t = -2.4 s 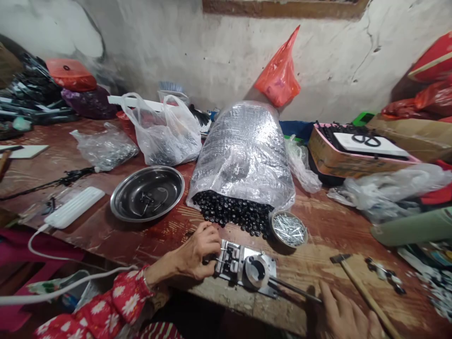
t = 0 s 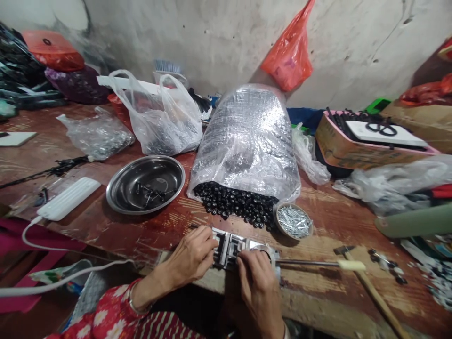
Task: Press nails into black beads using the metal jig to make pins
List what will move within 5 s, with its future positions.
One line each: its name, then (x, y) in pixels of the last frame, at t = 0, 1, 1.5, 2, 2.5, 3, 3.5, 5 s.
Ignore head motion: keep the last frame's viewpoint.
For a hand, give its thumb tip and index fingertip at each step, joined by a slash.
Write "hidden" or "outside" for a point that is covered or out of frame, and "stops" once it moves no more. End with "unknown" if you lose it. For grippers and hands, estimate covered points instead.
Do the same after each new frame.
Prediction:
left hand: (210, 249)/(214, 252) (221, 219)/(224, 221) unknown
right hand: (241, 260)/(237, 258) (252, 218)/(248, 222) (239, 224)/(238, 211) (263, 239)/(260, 232) (244, 247)/(238, 245) (241, 244)/(239, 247) (245, 242)/(243, 243) (242, 240)/(240, 245)

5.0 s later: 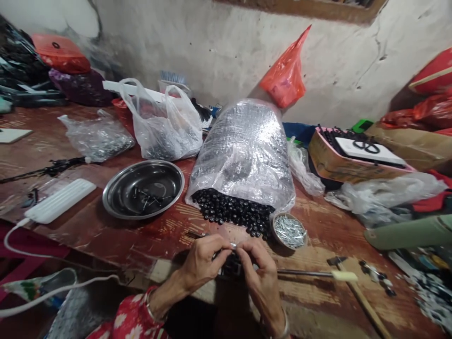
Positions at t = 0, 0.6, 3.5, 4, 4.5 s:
left hand: (229, 250)/(233, 252) (216, 251)/(225, 253) (217, 277)/(215, 239) (209, 260)/(217, 245) (212, 261)/(218, 261)
right hand: (241, 248)/(238, 253) (247, 260)/(242, 258) unknown

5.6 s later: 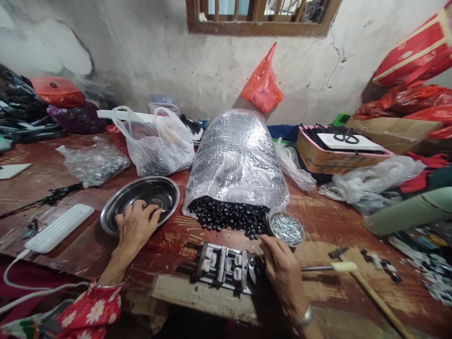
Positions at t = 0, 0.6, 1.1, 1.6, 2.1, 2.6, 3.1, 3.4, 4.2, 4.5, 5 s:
left hand: (159, 209)/(158, 208) (234, 220)/(236, 221) unknown
right hand: (265, 247)/(260, 237) (246, 220)/(241, 219) (233, 235)/(235, 222) (264, 256)/(254, 250) (246, 275)/(240, 266) (238, 276)/(233, 271) (237, 277)/(235, 268) (237, 278)/(234, 271) (241, 234)/(235, 231) (243, 258)/(238, 255) (239, 259)/(232, 255)

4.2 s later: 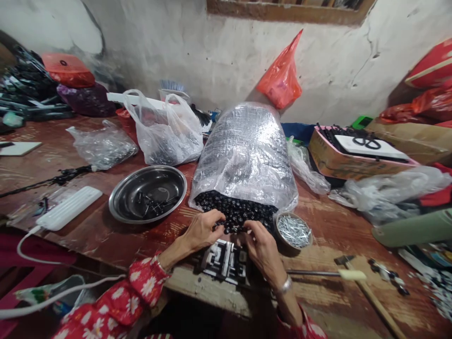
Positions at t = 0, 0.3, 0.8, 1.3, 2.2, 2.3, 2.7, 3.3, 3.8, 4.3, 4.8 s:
thin silver nail: hidden hidden hidden hidden hidden hidden hidden hidden hidden (293, 221) (266, 237)
left hand: (219, 225)/(224, 222) (210, 244)/(220, 243) (212, 250)/(220, 249) (215, 249)/(221, 247) (216, 249)/(221, 247) (215, 249)/(221, 246) (214, 256)/(219, 249) (214, 255)/(218, 247) stops
right hand: (246, 232)/(240, 228) (248, 256)/(243, 253) (243, 257)/(237, 252) (242, 254)/(238, 253) (243, 254)/(241, 258) (244, 256)/(241, 258) (241, 264)/(238, 258) (289, 226)/(289, 228) (299, 225)/(295, 226) (297, 225)/(293, 225) (270, 243)/(266, 243)

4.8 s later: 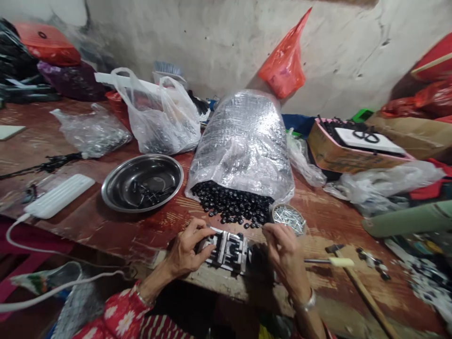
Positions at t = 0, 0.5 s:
right hand: (265, 232)/(261, 232) (237, 245)/(229, 244)

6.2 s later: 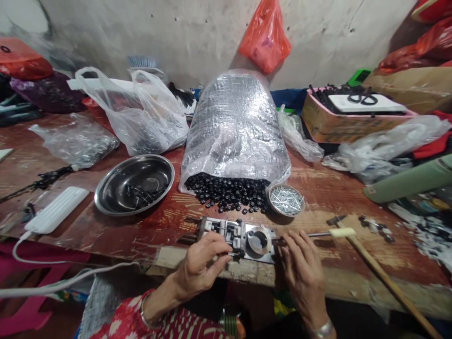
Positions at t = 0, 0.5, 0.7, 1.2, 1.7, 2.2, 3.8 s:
nail pin with black beads: (235, 254) (238, 264) hidden hidden hidden hidden hidden
left hand: (226, 257)/(232, 252) (231, 271)/(238, 273) (224, 276)/(224, 283) (188, 276)/(190, 285) (217, 239)/(219, 243) (219, 241)/(223, 240) (214, 241)/(220, 238)
right hand: (285, 252)/(283, 236) (243, 270)/(241, 263) (240, 288)/(229, 283) (268, 283)/(259, 283) (239, 249)/(236, 242) (235, 245)/(233, 239) (237, 253)/(227, 239)

